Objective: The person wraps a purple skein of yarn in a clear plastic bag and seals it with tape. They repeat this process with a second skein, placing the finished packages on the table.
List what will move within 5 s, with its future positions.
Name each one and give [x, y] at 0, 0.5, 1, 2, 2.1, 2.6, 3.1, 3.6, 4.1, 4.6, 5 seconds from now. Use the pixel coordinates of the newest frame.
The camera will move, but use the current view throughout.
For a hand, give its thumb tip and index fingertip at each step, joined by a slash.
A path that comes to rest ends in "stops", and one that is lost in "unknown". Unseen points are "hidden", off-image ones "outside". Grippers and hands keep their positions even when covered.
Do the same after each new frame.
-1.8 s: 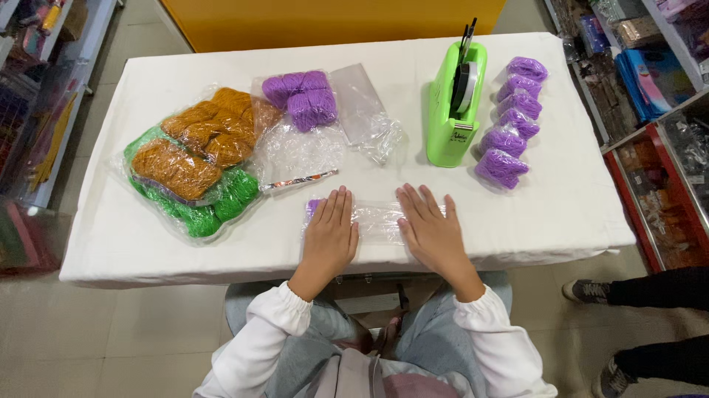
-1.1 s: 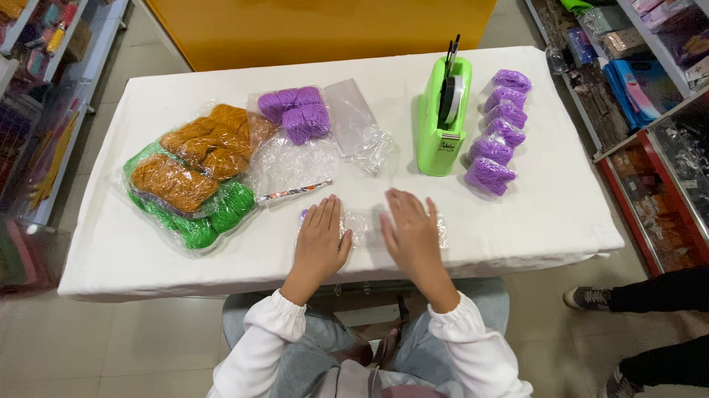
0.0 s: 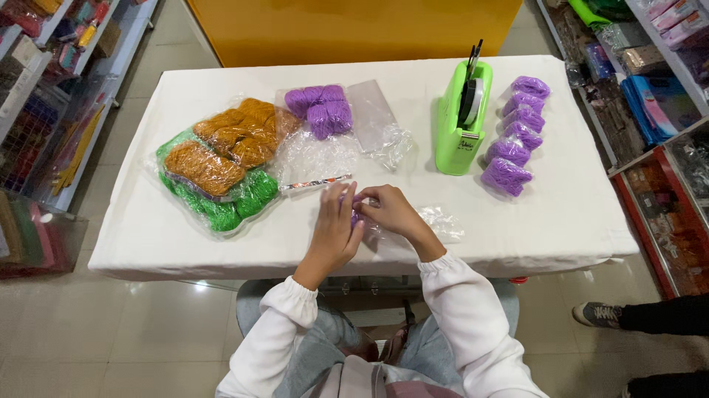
left hand: [362, 223]/[355, 184] [377, 210]/[373, 211] [370, 209]/[363, 214] [374, 217]/[367, 219] [374, 217]/[366, 219] [373, 218]/[366, 220] [375, 218]/[367, 221] [376, 217]/[369, 220] [379, 221]/[372, 222] stops
right hand: [354, 208]/[352, 204] [388, 219]/[382, 208] [444, 230]/[444, 236] [473, 114]/[471, 123] [471, 107]/[475, 117] [472, 141]/[466, 148] [466, 147]/[460, 156] [456, 170]/[453, 174] [387, 206]/[386, 213] [382, 216]/[377, 221] [390, 209]/[381, 216]

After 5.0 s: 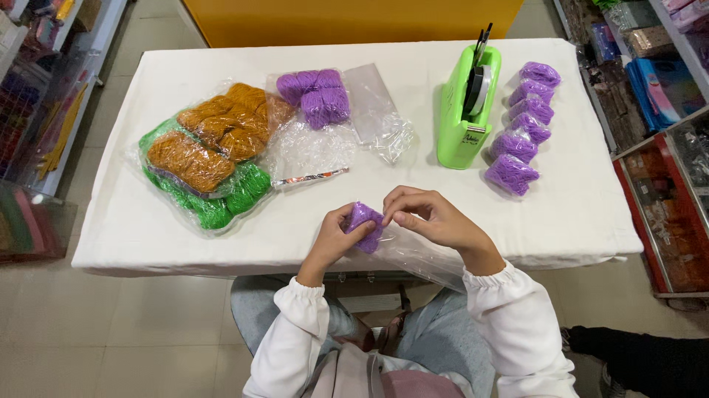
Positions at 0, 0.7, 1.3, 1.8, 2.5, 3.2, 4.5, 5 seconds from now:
purple yarn skein in a clear plastic bag: [366, 228] [367, 228] [366, 230] [367, 229] [366, 231] [369, 244] [364, 256] [367, 251]
left hand: [378, 224]/[370, 222] [376, 226]/[372, 223] [377, 227]/[372, 222] [377, 229]/[371, 221] [377, 228]/[372, 221] [379, 244]/[386, 227] [371, 259]/[381, 252] [374, 252]/[380, 246]
right hand: [391, 215]/[381, 221] [398, 230]/[390, 226] [389, 231]/[384, 230] [372, 233]/[379, 236] [381, 244]/[388, 246] [394, 226]/[395, 236] [387, 241]/[389, 251] [385, 237]/[387, 249]

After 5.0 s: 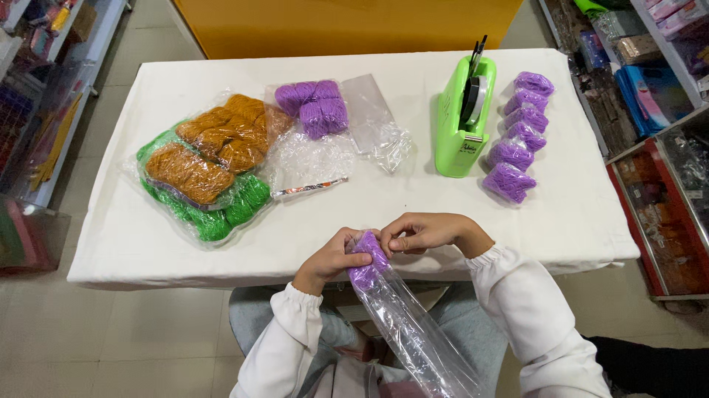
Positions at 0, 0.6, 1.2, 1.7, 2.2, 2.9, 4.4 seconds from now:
purple yarn skein in a clear plastic bag: [368, 261] [373, 267] [380, 257] [380, 259] [381, 258] [376, 227] [378, 230]
left hand: [375, 261]/[381, 256] [383, 274]/[384, 271] [387, 266]/[389, 260] [389, 269]/[390, 260] [389, 263]/[393, 254] [389, 225]/[383, 214] [385, 232]/[378, 224]
right hand: [386, 246]/[388, 258] [389, 256]/[393, 267] [394, 248]/[399, 257] [393, 251]/[399, 259] [397, 248]/[405, 257] [408, 212]/[401, 203] [383, 224]/[391, 208]

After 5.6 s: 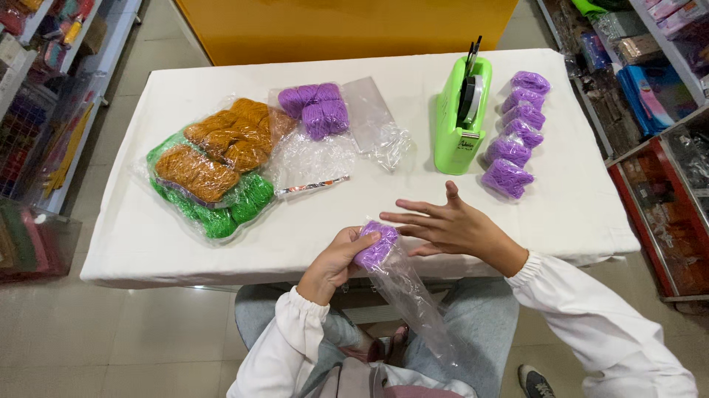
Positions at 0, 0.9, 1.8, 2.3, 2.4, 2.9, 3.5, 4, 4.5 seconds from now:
purple yarn skein in a clear plastic bag: [376, 245] [390, 254] [381, 218] [377, 192] [372, 193] [378, 176] [384, 156] stops
left hand: [384, 233]/[383, 240] [398, 260]/[394, 245] [393, 224]/[377, 202] [407, 202]/[415, 185] [402, 207]/[413, 191] [404, 194]/[420, 182] [407, 174]/[425, 165] [410, 171]/[425, 158] [407, 167]/[423, 149]
right hand: [405, 249]/[397, 227] [401, 223]/[402, 233] [395, 199]/[380, 210] [414, 220]/[416, 228] [407, 230]/[412, 238] [405, 275]/[410, 283] [381, 228]/[367, 208] [392, 258]/[367, 240] [389, 260]/[371, 246]

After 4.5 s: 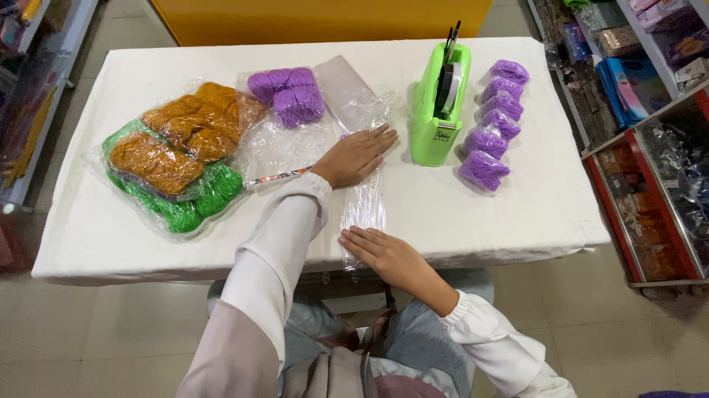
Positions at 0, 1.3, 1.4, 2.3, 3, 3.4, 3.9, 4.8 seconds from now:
purple yarn skein in a clear plastic bag: [361, 148] [356, 161] [355, 162] [354, 159] [355, 159] [355, 182] [348, 183] [352, 196]
left hand: [381, 158]/[398, 139] [348, 242]/[349, 232] [350, 230]/[349, 227] [345, 212]/[327, 187] [349, 215]/[345, 215] [346, 225]/[342, 217] [348, 221]/[343, 224] [343, 255]/[341, 246]
right hand: [361, 254]/[342, 241] [363, 237]/[351, 222] [362, 233]/[362, 208] [356, 228]/[353, 209] [359, 218]/[357, 214] [369, 223]/[372, 222] [366, 225]/[364, 223] [360, 251]/[362, 252]

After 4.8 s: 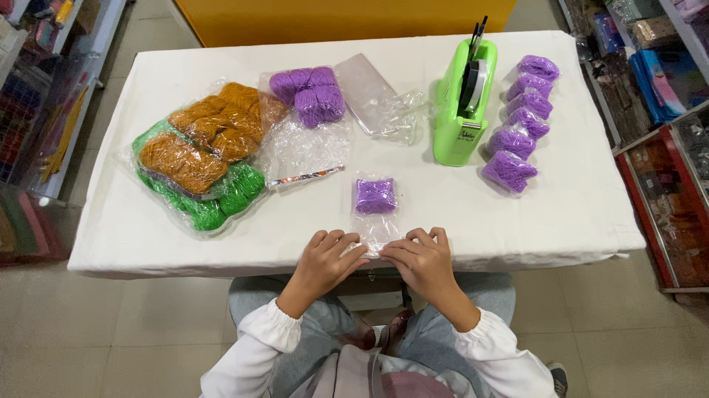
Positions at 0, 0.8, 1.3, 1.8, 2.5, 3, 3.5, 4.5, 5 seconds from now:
purple yarn skein in a clear plastic bag: [374, 197] [368, 205] [365, 210] [371, 218] [373, 217] [381, 217] [381, 217] [383, 213] [389, 231]
left hand: [365, 256]/[363, 247] [363, 237]/[358, 238] [374, 261]/[365, 248] [364, 246]/[357, 239] [375, 261]/[378, 245] [373, 262]/[378, 251] [357, 244]/[346, 240] [379, 240]/[382, 240] [377, 260]/[378, 255]
right hand: [382, 252]/[384, 254] [391, 236]/[392, 234] [381, 257]/[382, 246] [386, 244]/[389, 242] [401, 257]/[389, 247] [375, 238]/[377, 235] [377, 235]/[381, 240] [387, 255]/[380, 235] [392, 257]/[387, 255]

